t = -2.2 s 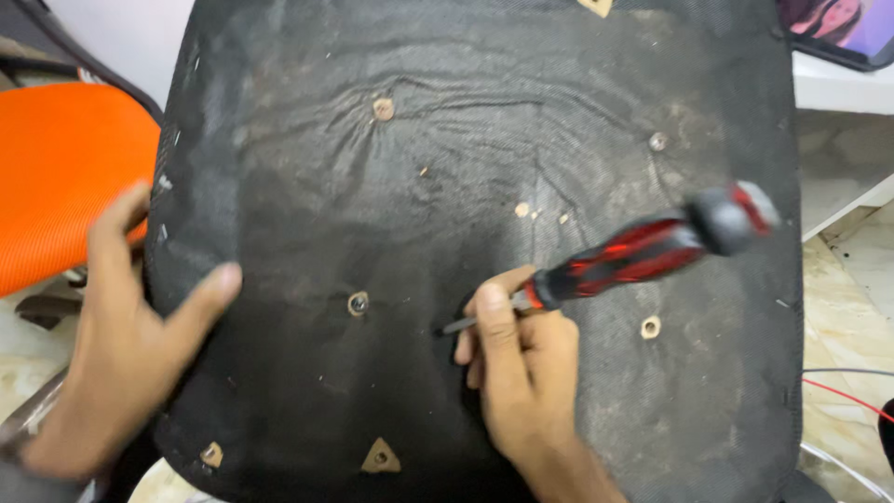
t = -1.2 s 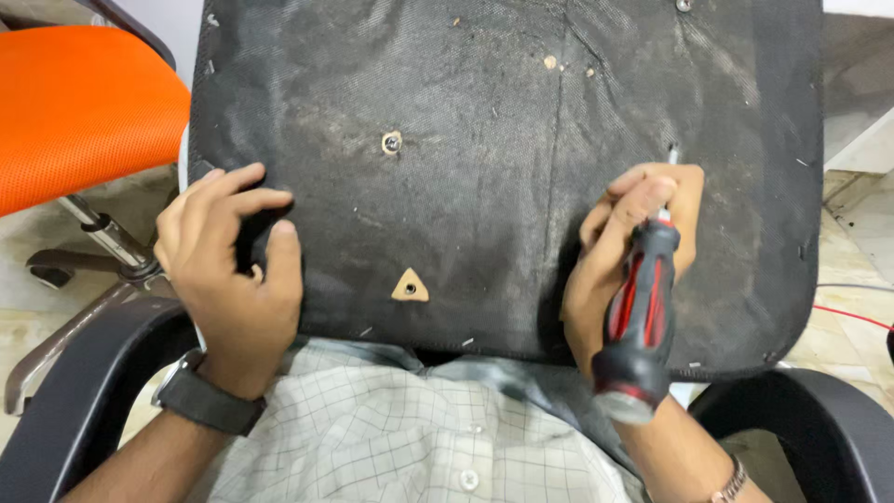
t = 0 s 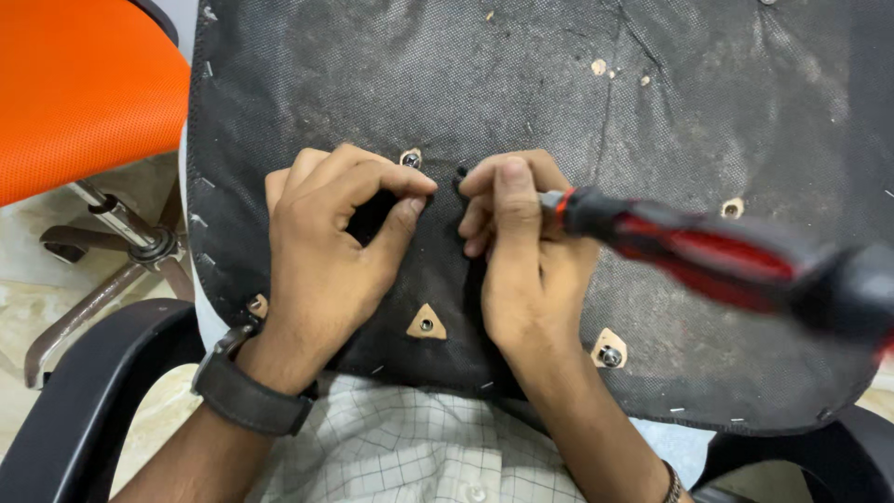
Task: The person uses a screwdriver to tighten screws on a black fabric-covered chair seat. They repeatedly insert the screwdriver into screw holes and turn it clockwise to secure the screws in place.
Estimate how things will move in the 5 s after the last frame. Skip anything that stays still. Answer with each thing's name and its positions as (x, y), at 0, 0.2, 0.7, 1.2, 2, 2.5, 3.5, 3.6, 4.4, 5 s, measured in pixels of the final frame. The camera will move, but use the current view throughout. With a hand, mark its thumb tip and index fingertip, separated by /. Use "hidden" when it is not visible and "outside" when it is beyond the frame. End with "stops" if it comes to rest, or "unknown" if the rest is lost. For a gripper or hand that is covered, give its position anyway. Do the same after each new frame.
red and black screwdriver: (664, 243) (674, 198) (637, 252) (631, 222) (580, 119) (532, 65) (624, 2) (690, 5) (693, 31) (693, 13)
black fabric-covered chair seat: (559, 105) (559, 105) (559, 105) (559, 105) (559, 105) (559, 105) (578, 100) (554, 100) (524, 96) (530, 95)
left hand: (420, 202)/(423, 192) (428, 218)/(433, 194) (432, 212)/(431, 184) (422, 215)/(411, 160) (416, 192)/(414, 183) (426, 200)/(410, 197) (318, 146)/(230, 78) (280, 112)/(257, 111) (228, 60)/(260, 79) (233, 60)/(245, 100)
right hand: (518, 159)/(471, 186) (517, 153)/(467, 193) (514, 156)/(461, 173) (489, 166)/(448, 196) (436, 145)/(444, 183) (427, 147)/(439, 163) (568, 71)/(549, 138) (640, 58)/(617, 134) (651, 92)/(642, 163) (649, 69)/(622, 142)

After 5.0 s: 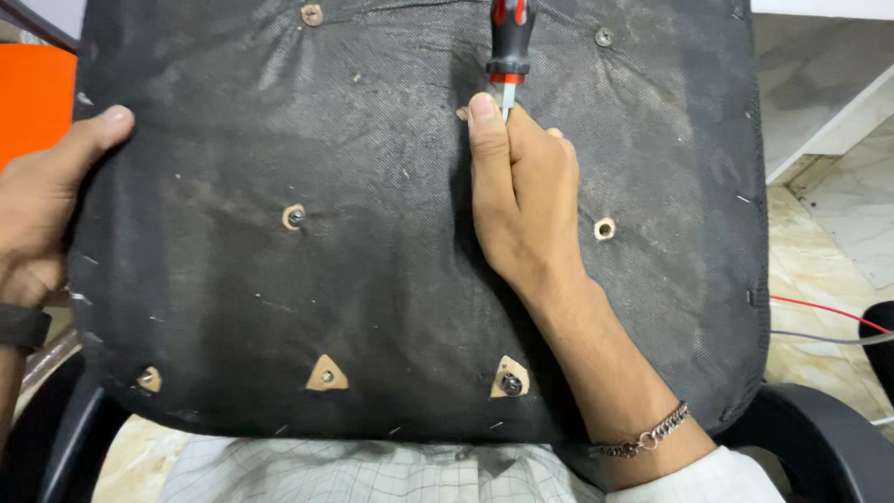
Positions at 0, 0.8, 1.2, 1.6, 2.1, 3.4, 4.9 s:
red and black screwdriver: (508, 59) (327, 135) (273, 148) (244, 141) (154, 175) (216, 103) (289, 101)
black fabric-covered chair seat: (426, 137) (443, 155) stops
left hand: (124, 121)/(148, 157) (300, 248)/(292, 219) (290, 243)/(283, 222) (289, 243)/(276, 230) (296, 238)/(280, 228) (294, 231)/(276, 225) (298, 230)/(286, 229)
right hand: (481, 105)/(484, 169) (277, 195)/(290, 197) (263, 199)/(281, 215) (254, 203)/(294, 195) (273, 223)/(286, 221) (269, 204)/(282, 203) (276, 188)/(267, 174)

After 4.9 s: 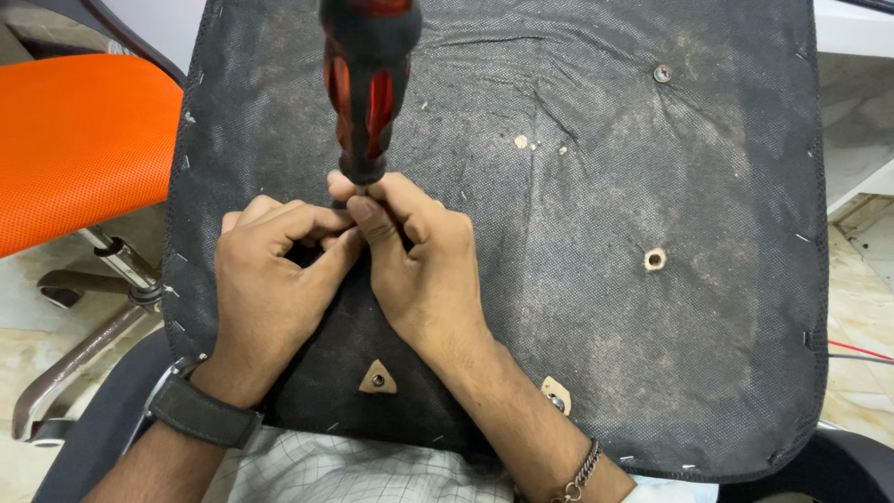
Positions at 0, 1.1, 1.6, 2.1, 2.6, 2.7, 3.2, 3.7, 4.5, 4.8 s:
red and black screwdriver: (365, 123) (397, 114) (418, 128) (415, 133) (412, 135) (448, 134) (485, 143) (504, 147) (430, 139) (433, 133)
left hand: (359, 235)/(349, 235) (362, 239)/(355, 229) (363, 242)/(352, 228) (362, 255)/(348, 235) (356, 251)/(343, 237) (354, 248)/(344, 237) (361, 258)/(362, 222) (364, 261)/(363, 222) (364, 252)/(362, 234) (366, 248)/(361, 233)
right hand: (349, 197)/(341, 186) (363, 190)/(367, 193) (362, 200)/(370, 194) (360, 205)/(372, 188) (361, 213)/(356, 201) (374, 203)/(371, 195) (409, 193)/(404, 186) (408, 197)/(399, 193) (382, 208)/(375, 208) (379, 205)/(374, 208)

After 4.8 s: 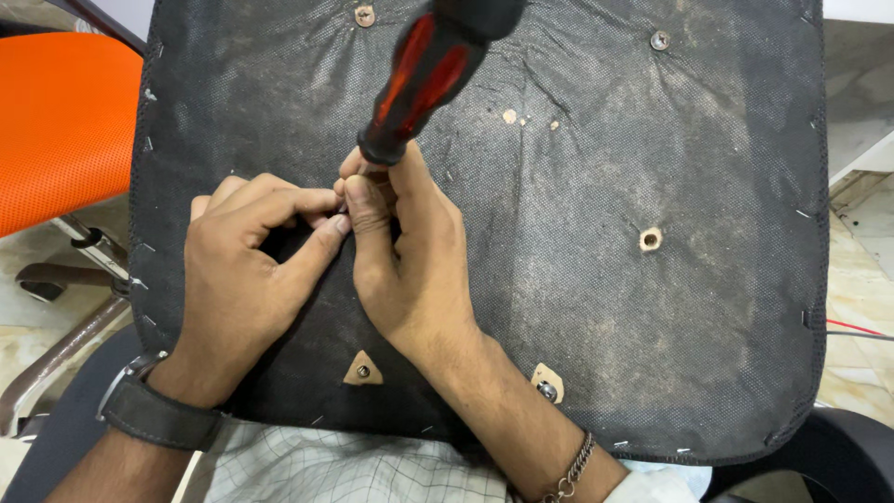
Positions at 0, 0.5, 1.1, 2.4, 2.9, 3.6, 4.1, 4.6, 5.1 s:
red and black screwdriver: (409, 95) (384, 104) (329, 116) (309, 61) (316, 66) (309, 110) (342, 105) (343, 87) (303, 94)
left hand: (343, 225)/(338, 209) (340, 225)/(338, 209) (331, 221)/(315, 219) (330, 212)/(320, 211) (330, 216)/(321, 212) (331, 219)/(318, 212) (333, 217)/(320, 210) (331, 218)/(322, 209) (327, 215)/(312, 216)
right hand: (353, 177)/(347, 181) (342, 181)/(338, 173) (315, 182)/(350, 201) (320, 166)/(322, 157) (313, 167)/(328, 177) (317, 184)/(327, 196) (326, 183)/(335, 184) (329, 176)/(340, 187) (316, 176)/(344, 163)

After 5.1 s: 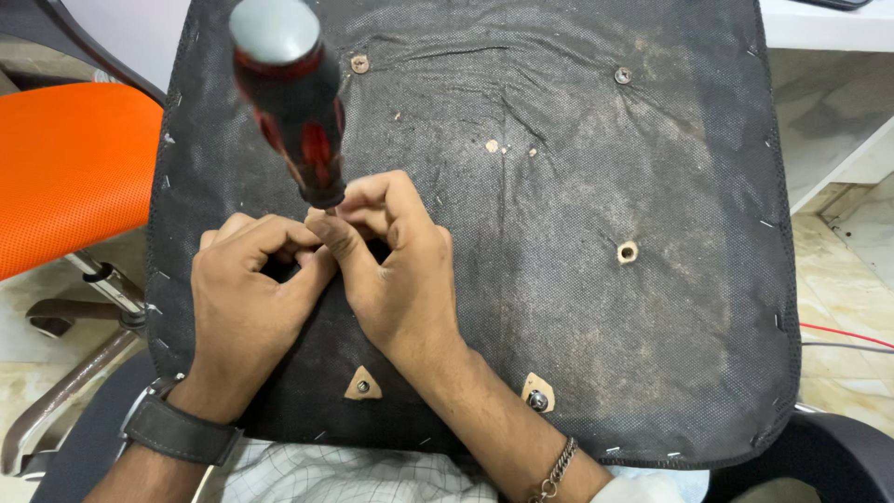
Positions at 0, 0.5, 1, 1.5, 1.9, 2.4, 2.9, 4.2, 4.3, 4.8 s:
red and black screwdriver: (307, 147) (310, 149) (356, 130) (357, 134) (333, 155) (336, 149) (366, 134) (283, 177) (287, 170) (367, 135)
left hand: (329, 250)/(315, 251) (330, 249)/(316, 252) (332, 251)/(324, 238) (332, 252)/(324, 238) (331, 252)/(320, 244) (331, 251)/(320, 246) (335, 254)/(327, 236) (329, 255)/(316, 254) (334, 256)/(319, 250) (334, 254)/(328, 244)
right hand: (319, 215)/(343, 203) (316, 215)/(337, 213) (332, 210)/(326, 188) (332, 210)/(331, 211) (323, 214)/(343, 220) (320, 215)/(336, 215) (332, 212)/(334, 209) (323, 230)/(325, 227) (320, 225)/(323, 220) (331, 212)/(333, 199)

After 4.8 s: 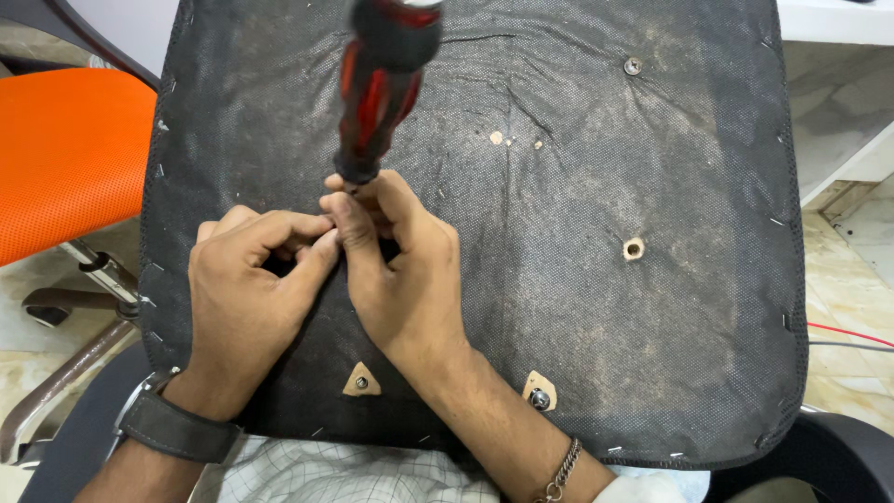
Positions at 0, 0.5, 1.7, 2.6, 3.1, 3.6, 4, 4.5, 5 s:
red and black screwdriver: (372, 119) (382, 149) (378, 117) (353, 134) (365, 136) (279, 149) (301, 150) (295, 133) (361, 144)
right hand: (332, 199)/(335, 186) (333, 207)/(342, 205) (326, 190)/(352, 196) (321, 202)/(345, 215) (324, 199)/(354, 220) (317, 213)/(321, 205) (318, 213)/(340, 217) (313, 208)/(318, 205) (328, 206)/(345, 214)

